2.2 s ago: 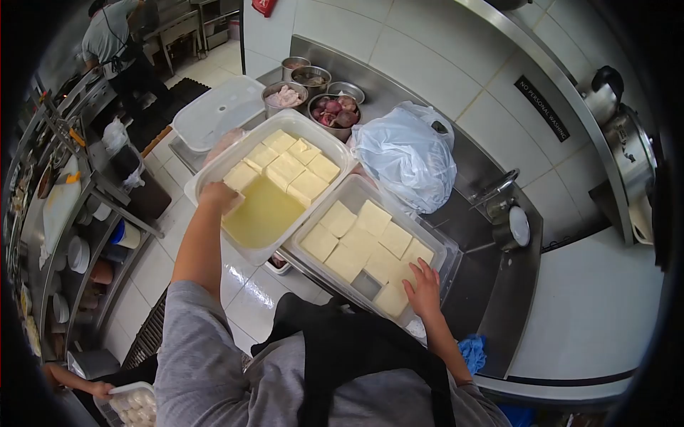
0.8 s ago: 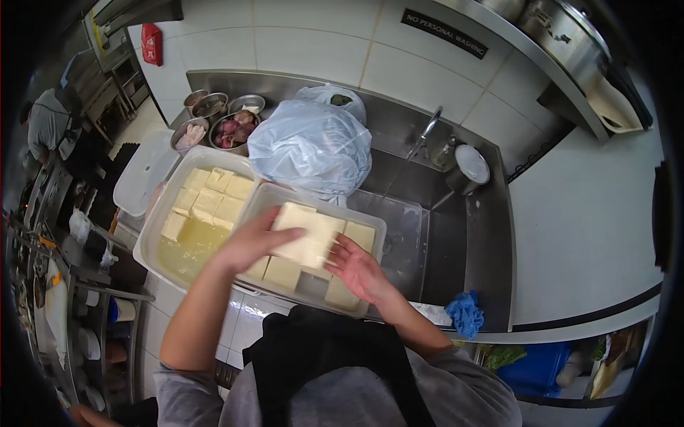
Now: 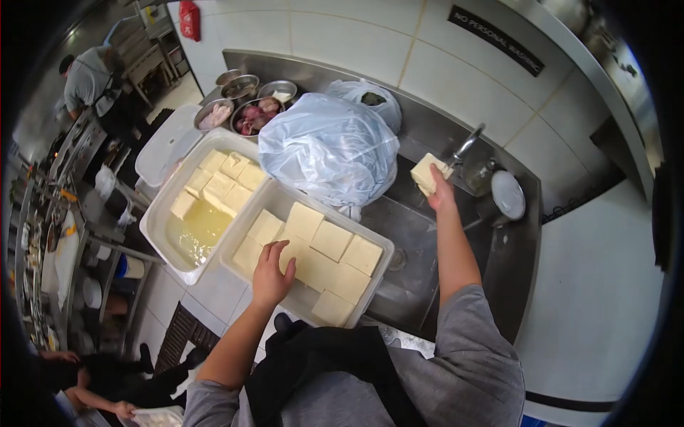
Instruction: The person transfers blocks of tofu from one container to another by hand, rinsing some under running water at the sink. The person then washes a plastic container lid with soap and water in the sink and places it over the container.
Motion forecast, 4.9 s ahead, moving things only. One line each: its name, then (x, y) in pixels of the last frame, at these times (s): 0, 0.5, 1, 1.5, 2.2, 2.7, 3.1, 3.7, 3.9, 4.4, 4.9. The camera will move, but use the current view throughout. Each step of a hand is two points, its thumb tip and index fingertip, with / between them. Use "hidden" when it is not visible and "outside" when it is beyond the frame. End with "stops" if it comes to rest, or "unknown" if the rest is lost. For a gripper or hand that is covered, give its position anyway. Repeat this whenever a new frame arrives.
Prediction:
pale tofu block: (430, 174) (430, 184) (435, 176) (432, 173) (430, 177) (346, 219) (286, 205) (275, 205) stops
left hand: (293, 261)/(286, 242) (292, 260)/(285, 243) (291, 260)/(286, 248) (292, 261)/(289, 256) (290, 262)/(287, 259) (293, 266)/(293, 261) (300, 263)/(297, 244) (308, 249)/(294, 221) (309, 250)/(296, 224) (303, 251)/(293, 225) (192, 203)/(183, 187)
right hand: (433, 166)/(433, 164) (439, 178)/(431, 176) (428, 174)/(444, 167) (433, 166)/(437, 163) (449, 167)/(436, 166) (355, 214)/(345, 198) (279, 211)/(288, 192) (271, 211)/(278, 191) (269, 209)/(278, 189) (275, 208)/(277, 186) (282, 229)/(284, 211)

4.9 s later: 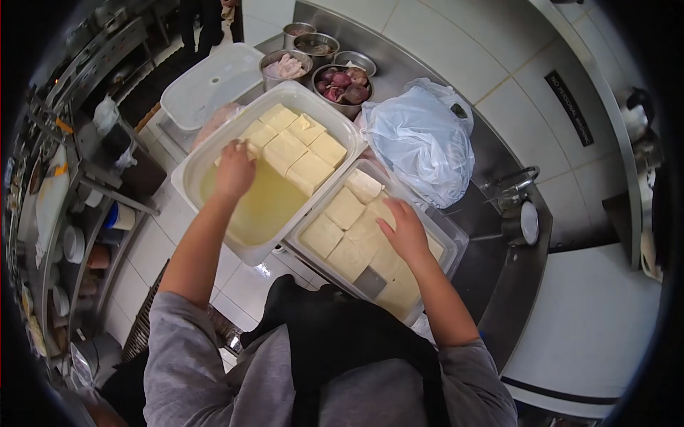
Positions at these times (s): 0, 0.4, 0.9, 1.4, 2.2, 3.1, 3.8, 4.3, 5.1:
pale tofu block: (233, 156) (239, 159) (231, 167) (411, 234) (490, 195) (485, 197) (402, 273) (370, 292) (378, 290)
left hand: (258, 163)/(249, 140) (249, 172)/(233, 140) (246, 170)/(229, 151) (418, 255)/(437, 208) (480, 221)/(476, 210) (493, 195)/(479, 186) (413, 254)/(398, 254) (388, 272)/(380, 281) (397, 268)/(389, 281)
right hand: (382, 219)/(389, 201) (429, 277)/(437, 268) (422, 285)/(428, 275) (450, 248)/(423, 239) (506, 198)/(496, 190) (500, 199)/(496, 193) (430, 263)/(413, 256) (405, 285)/(392, 289) (385, 303)/(403, 268)

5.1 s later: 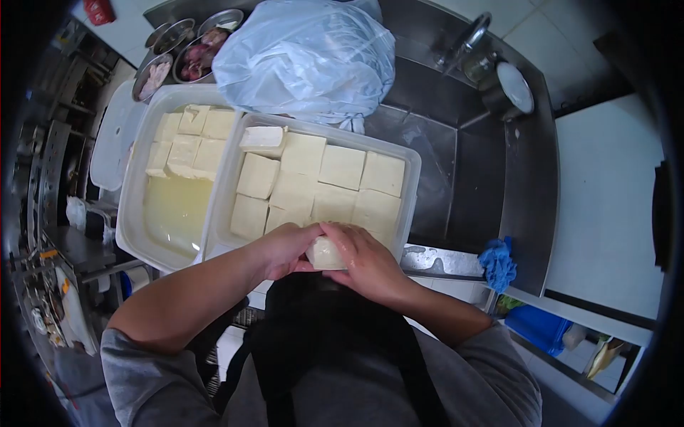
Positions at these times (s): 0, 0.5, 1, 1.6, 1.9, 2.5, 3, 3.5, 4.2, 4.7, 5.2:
pale tofu block: (327, 253) (336, 239) (328, 241) stops
pale tofu block: (184, 154) (184, 154) (184, 154) (184, 154) (193, 149) (187, 151) (185, 153) (169, 164) (366, 165) (442, 79) (448, 78)
left hand: (326, 223)/(330, 240) (279, 242)/(293, 230) (280, 252)/(288, 237) (174, 187)/(174, 177) (190, 158)/(187, 166) (181, 146)/(174, 153) (179, 149)/(181, 150) (157, 165)/(170, 156) (355, 145)/(329, 124) (292, 210)/(279, 185) (289, 208)/(280, 193)
right hand: (329, 273)/(328, 224) (335, 260)/(340, 227) (324, 261)/(323, 227) (322, 262)/(322, 236) (351, 261)/(358, 242) (359, 259)/(361, 248) (358, 263)/(358, 253) (369, 248)/(371, 235) (385, 153)/(354, 147) (462, 76)/(447, 68) (467, 82)/(456, 67)

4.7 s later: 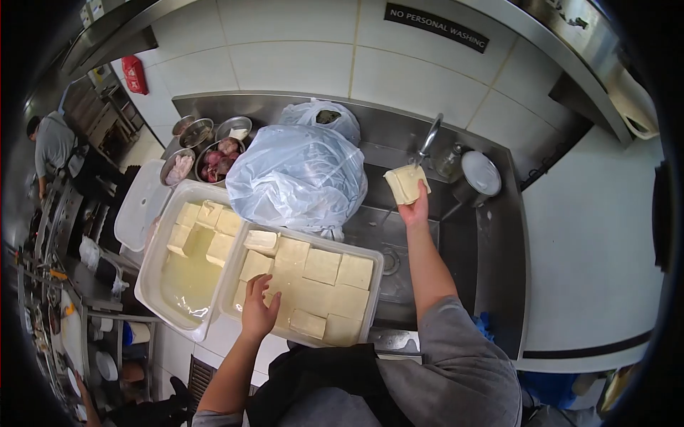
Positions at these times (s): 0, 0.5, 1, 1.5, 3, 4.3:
pale tofu block: (407, 184) (413, 182) (398, 172) (359, 264) (355, 270) (355, 270)
left hand: (279, 296)/(270, 277) (277, 294)/(270, 283) (276, 294)/(270, 283) (279, 298)/(276, 289) (220, 237)/(217, 240) (222, 249)/(232, 236)
right hand: (422, 179)/(411, 173) (428, 183)/(419, 171) (408, 162)/(406, 160) (366, 249)/(356, 249) (348, 319)/(367, 296) (298, 293)/(309, 266)

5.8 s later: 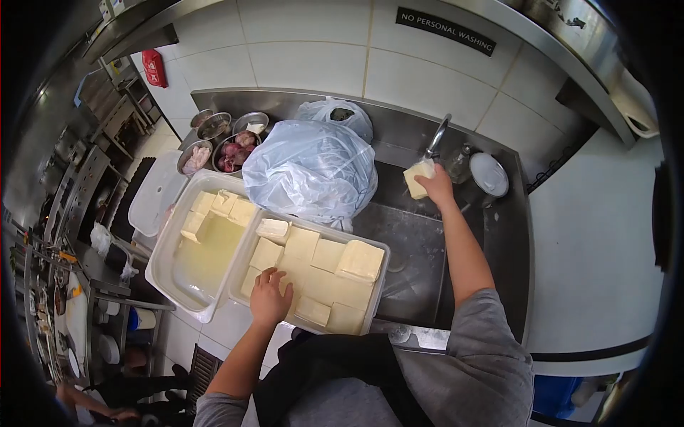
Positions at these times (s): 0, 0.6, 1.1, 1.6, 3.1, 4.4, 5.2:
pale tofu block: (420, 178) (393, 208) (308, 249) (327, 249) stops
pale tofu block: (193, 225) (193, 225) (193, 225) (193, 225) (200, 226) (411, 175) (417, 196)
left hand: (290, 286)/(283, 275) (303, 274)/(299, 257) (305, 243)/(316, 244) (331, 246)/(327, 244) (195, 224)/(198, 224) (287, 282)/(269, 254) (289, 284)/(275, 257)
right hand: (417, 177)/(428, 167) (401, 200)/(395, 198) (328, 248)/(336, 244) (357, 273)/(365, 261) (345, 276)/(356, 259) (421, 164)/(416, 164) (425, 191)/(422, 190)

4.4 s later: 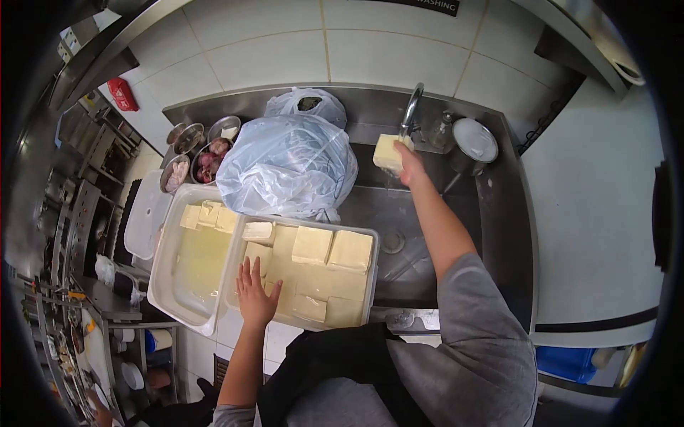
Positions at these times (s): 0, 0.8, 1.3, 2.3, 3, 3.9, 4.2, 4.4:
pale tofu block: (391, 153) (399, 175) (312, 268) (348, 283) stops
pale tofu block: (191, 217) (191, 217) (191, 217) (191, 217) (191, 217) (192, 213) (179, 225) (189, 234)
left hand: (278, 283)/(256, 259) (281, 285)/(262, 261) (296, 275)/(303, 263) (346, 287)/(345, 276) (184, 227)/(193, 231) (191, 209)/(193, 211) (178, 223)/(182, 221) (185, 229)/(192, 222)
right hand: (399, 140)/(395, 141) (406, 169)/(403, 167) (314, 267)/(315, 257) (358, 308)/(363, 283) (328, 308)/(342, 272) (330, 303)/(342, 272) (330, 302)/(342, 273) (300, 290)/(315, 251)

